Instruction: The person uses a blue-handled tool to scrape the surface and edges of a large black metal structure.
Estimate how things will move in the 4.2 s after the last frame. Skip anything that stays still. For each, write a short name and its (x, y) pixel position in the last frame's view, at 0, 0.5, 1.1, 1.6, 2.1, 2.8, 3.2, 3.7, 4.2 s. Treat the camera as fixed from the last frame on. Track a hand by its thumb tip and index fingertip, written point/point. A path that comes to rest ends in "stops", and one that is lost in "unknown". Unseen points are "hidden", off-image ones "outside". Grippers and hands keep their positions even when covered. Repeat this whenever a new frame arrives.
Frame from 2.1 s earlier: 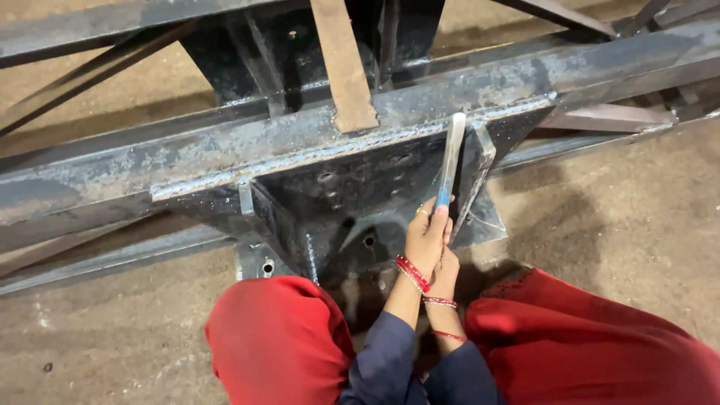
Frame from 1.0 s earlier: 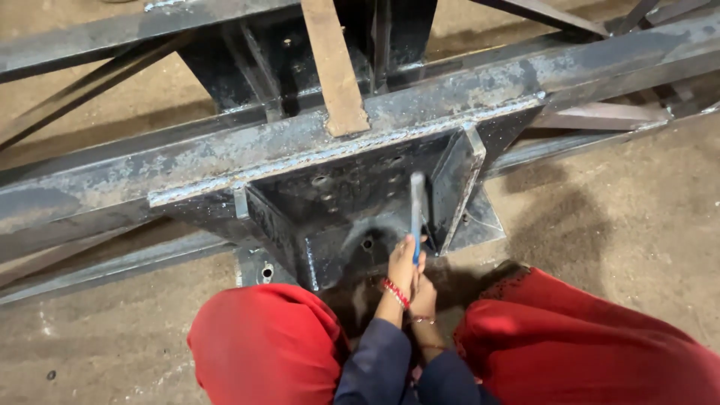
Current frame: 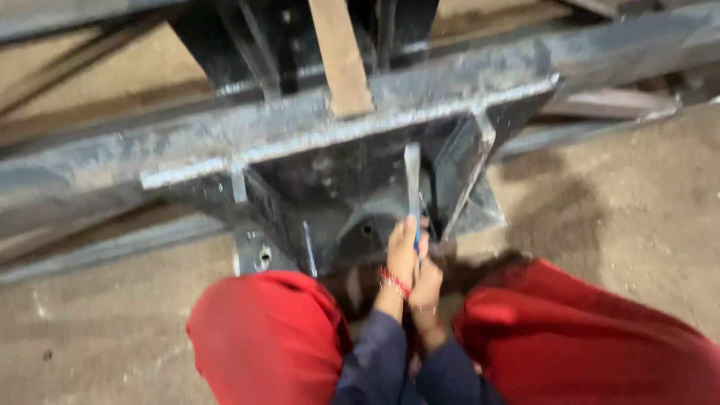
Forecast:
blue-handled metal chisel: (415, 208) (418, 197) (419, 195) (408, 203) (393, 216) (363, 208) (356, 205) (335, 207) (338, 209)
left hand: (411, 215)/(426, 222) (410, 207)/(428, 213) (411, 207)/(428, 215) (404, 211)/(421, 219) (387, 224)/(407, 232) (350, 224)/(373, 231) (346, 226)/(368, 232) (321, 220)/(345, 224) (324, 221)/(344, 229)
right hand: (411, 258)/(412, 261) (416, 242)/(416, 248) (417, 244)/(417, 242) (407, 250)/(409, 247) (399, 261)/(400, 258) (374, 254)/(375, 255) (365, 256)/(367, 250) (353, 253)/(357, 245) (349, 252)/(345, 246)

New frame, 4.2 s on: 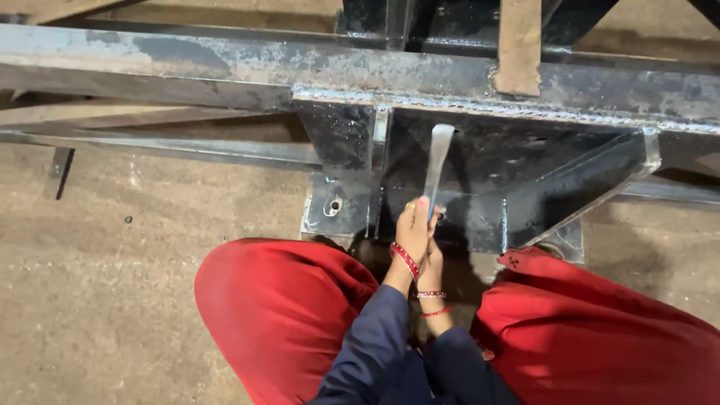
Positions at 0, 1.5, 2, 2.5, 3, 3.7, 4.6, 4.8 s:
blue-handled metal chisel: (432, 191) (412, 197) (408, 200) (407, 219) (417, 219) (424, 214) hidden hidden
left hand: (422, 198)/(437, 213) (410, 204)/(422, 216) (408, 206)/(421, 218) (411, 227)/(422, 235) (431, 211)/(433, 218) (430, 217)/(434, 225) (300, 219)/(322, 216) (301, 230)/(321, 225)
right hand: (422, 236)/(416, 229) (420, 243)/(424, 235) (421, 249)/(423, 242) (425, 268)/(426, 274) (451, 268)/(445, 245) (451, 270)/(447, 263) (353, 220)/(348, 217) (349, 229)/(343, 226)

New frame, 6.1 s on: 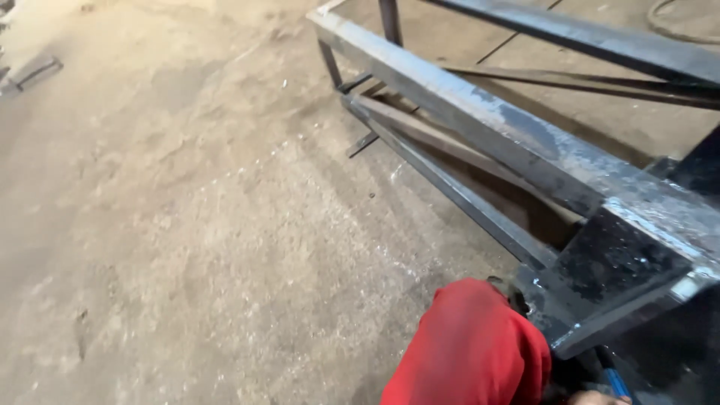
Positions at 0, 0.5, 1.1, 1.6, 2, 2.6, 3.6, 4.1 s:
blue-handled metal chisel: (614, 380) (613, 356) outside (602, 393) (601, 393) outside outside outside
left hand: (496, 301)/(504, 304) (616, 374)/(623, 387) outside (612, 398)/outside (612, 400)/outside outside outside outside
right hand: (533, 336)/(531, 322) outside outside outside outside outside outside outside

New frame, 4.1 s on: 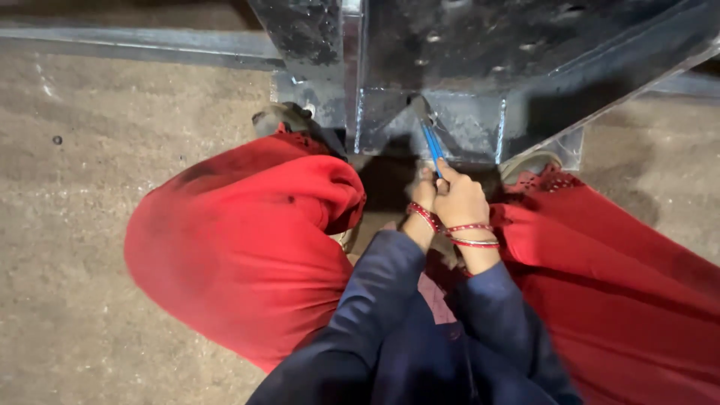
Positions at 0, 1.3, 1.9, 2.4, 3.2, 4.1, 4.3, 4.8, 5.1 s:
blue-handled metal chisel: (433, 146) (432, 156) (444, 189) (448, 184) (447, 185) (455, 160) (456, 144) (465, 167) (468, 138)
left hand: (423, 163)/(441, 171) (412, 168)/(431, 182) (426, 171)/(433, 177) (436, 173)/(441, 178) (436, 169)/(450, 175) (450, 155)/(454, 162) (452, 155)/(459, 165) (457, 164)/(462, 173) (464, 176)/(462, 159)
right hand: (440, 181)/(439, 161) (438, 191)/(435, 170) (457, 223)/(450, 204) (459, 220)/(454, 200) (466, 217)/(458, 198) (468, 198)/(461, 175) (462, 182)/(459, 160) (473, 200)/(469, 182) (469, 172)/(468, 150)

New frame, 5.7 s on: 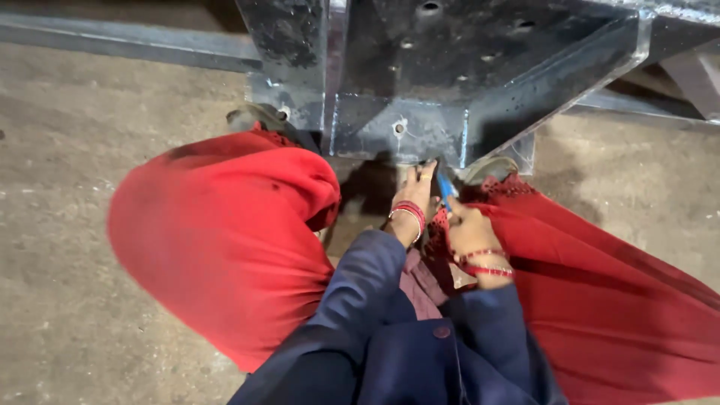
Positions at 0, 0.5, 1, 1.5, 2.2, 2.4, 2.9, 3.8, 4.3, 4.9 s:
blue-handled metal chisel: (447, 191) (454, 179) (460, 169) (450, 184) (466, 168) (477, 156) (469, 147) (465, 158) (467, 144) (469, 142)
left hand: (436, 201)/(436, 157) (440, 183)/(426, 146) (457, 204)/(460, 159) (458, 198)/(469, 185) (477, 200)/(480, 188) (502, 175)/(489, 177) (481, 182)/(474, 177) (482, 186)/(483, 175) (481, 184)/(476, 181) (478, 172)/(479, 167)
right hand: (454, 216)/(448, 195) (465, 211)/(460, 189) (467, 194)/(461, 178) (447, 204)/(461, 188) (481, 197)/(470, 208) (483, 165)/(475, 182) (460, 173)/(461, 197) (480, 176)/(472, 192) (460, 174)/(463, 186) (476, 167)/(485, 153)

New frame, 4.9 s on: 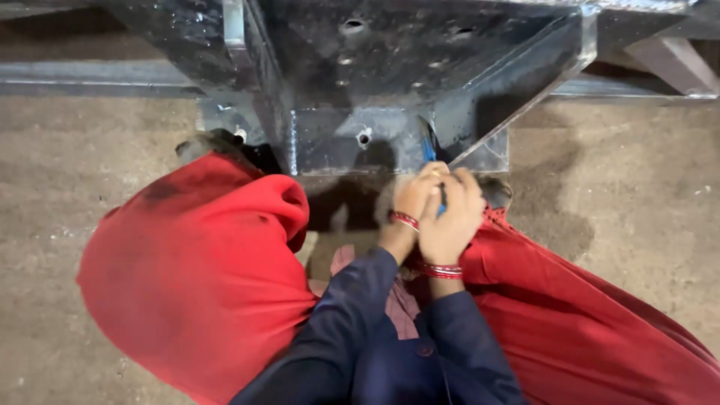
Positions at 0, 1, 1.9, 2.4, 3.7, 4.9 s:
blue-handled metal chisel: (431, 155) (427, 160) (414, 151) (419, 154) (432, 172) (433, 158)
left hand: (446, 183)/(448, 177) (437, 192)/(436, 186) (429, 187)/(429, 177) (437, 188)/(433, 181) (456, 187)/(443, 191) (434, 168)/(428, 162)
right hand: (435, 187)/(444, 171) (441, 191)/(426, 180) (424, 191)/(411, 182) (431, 195)/(417, 186) (424, 198)/(412, 197) (426, 194)/(421, 196)

